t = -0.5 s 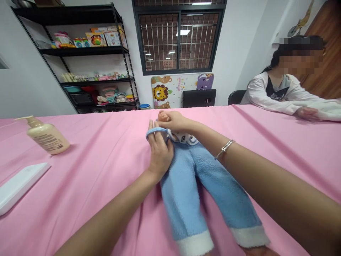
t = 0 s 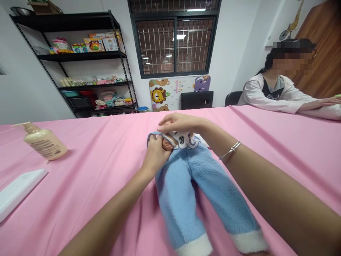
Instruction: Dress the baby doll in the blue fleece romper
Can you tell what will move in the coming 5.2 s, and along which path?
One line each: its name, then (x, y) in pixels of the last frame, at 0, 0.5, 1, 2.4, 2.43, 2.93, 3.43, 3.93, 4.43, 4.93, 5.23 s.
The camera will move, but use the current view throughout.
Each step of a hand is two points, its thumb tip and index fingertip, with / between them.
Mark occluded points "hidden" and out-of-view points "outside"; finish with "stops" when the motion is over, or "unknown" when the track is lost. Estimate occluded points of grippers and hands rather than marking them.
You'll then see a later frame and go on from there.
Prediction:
baby doll: (184, 151) (173, 152) (179, 151) (180, 149) (180, 149) (180, 148) (180, 151) (178, 150) stops
left hand: (167, 146)/(168, 141) (143, 136)/(136, 135) (129, 144)/(123, 140) (206, 136)/(211, 135) (208, 136)/(213, 135) (208, 133)/(211, 125) (199, 136)/(199, 132) (202, 140)/(203, 132) (206, 141)/(208, 132) (212, 147)/(212, 145) (209, 150)/(209, 150)

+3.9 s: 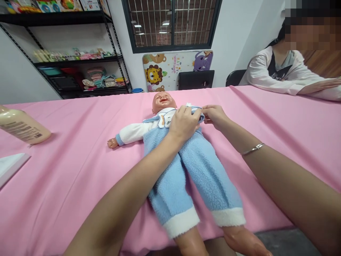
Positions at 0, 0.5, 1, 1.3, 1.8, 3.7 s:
blue fleece romper: (180, 151) (176, 146) (179, 148) (179, 147) (176, 146) (172, 146)
left hand: (196, 121)/(198, 112) (201, 122)/(204, 113) (206, 128)/(207, 127) (203, 132)/(203, 132) (179, 121)/(179, 119) (150, 120)/(149, 114)

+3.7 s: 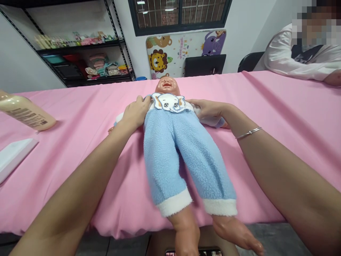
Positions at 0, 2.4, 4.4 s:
left hand: (151, 108)/(150, 102) (156, 112)/(155, 103) (150, 115)/(147, 110)

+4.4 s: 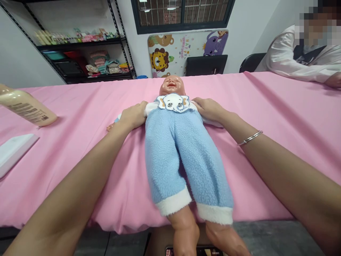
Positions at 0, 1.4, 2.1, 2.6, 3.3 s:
left hand: (150, 113)/(147, 108) (152, 126)/(156, 118) (152, 111)/(148, 113) (150, 109)/(145, 112) (154, 111)/(150, 117)
right hand: (190, 103)/(189, 105) (195, 118)/(192, 115) (198, 114)/(200, 112) (199, 114)/(202, 119) (199, 107)/(201, 103)

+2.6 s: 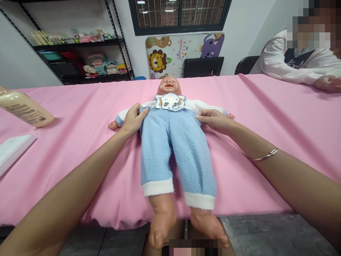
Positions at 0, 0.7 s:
left hand: (147, 110)/(143, 113) (152, 112)/(148, 118)
right hand: (194, 115)/(198, 120) (194, 109)/(196, 105)

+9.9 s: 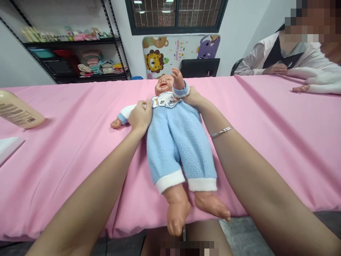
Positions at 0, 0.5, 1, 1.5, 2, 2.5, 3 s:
left hand: (149, 98)/(149, 107) (130, 95)/(137, 103) (137, 100)/(142, 106) (138, 102)/(143, 106) (142, 105)/(144, 109) (144, 100)/(142, 113) (147, 101)/(143, 115)

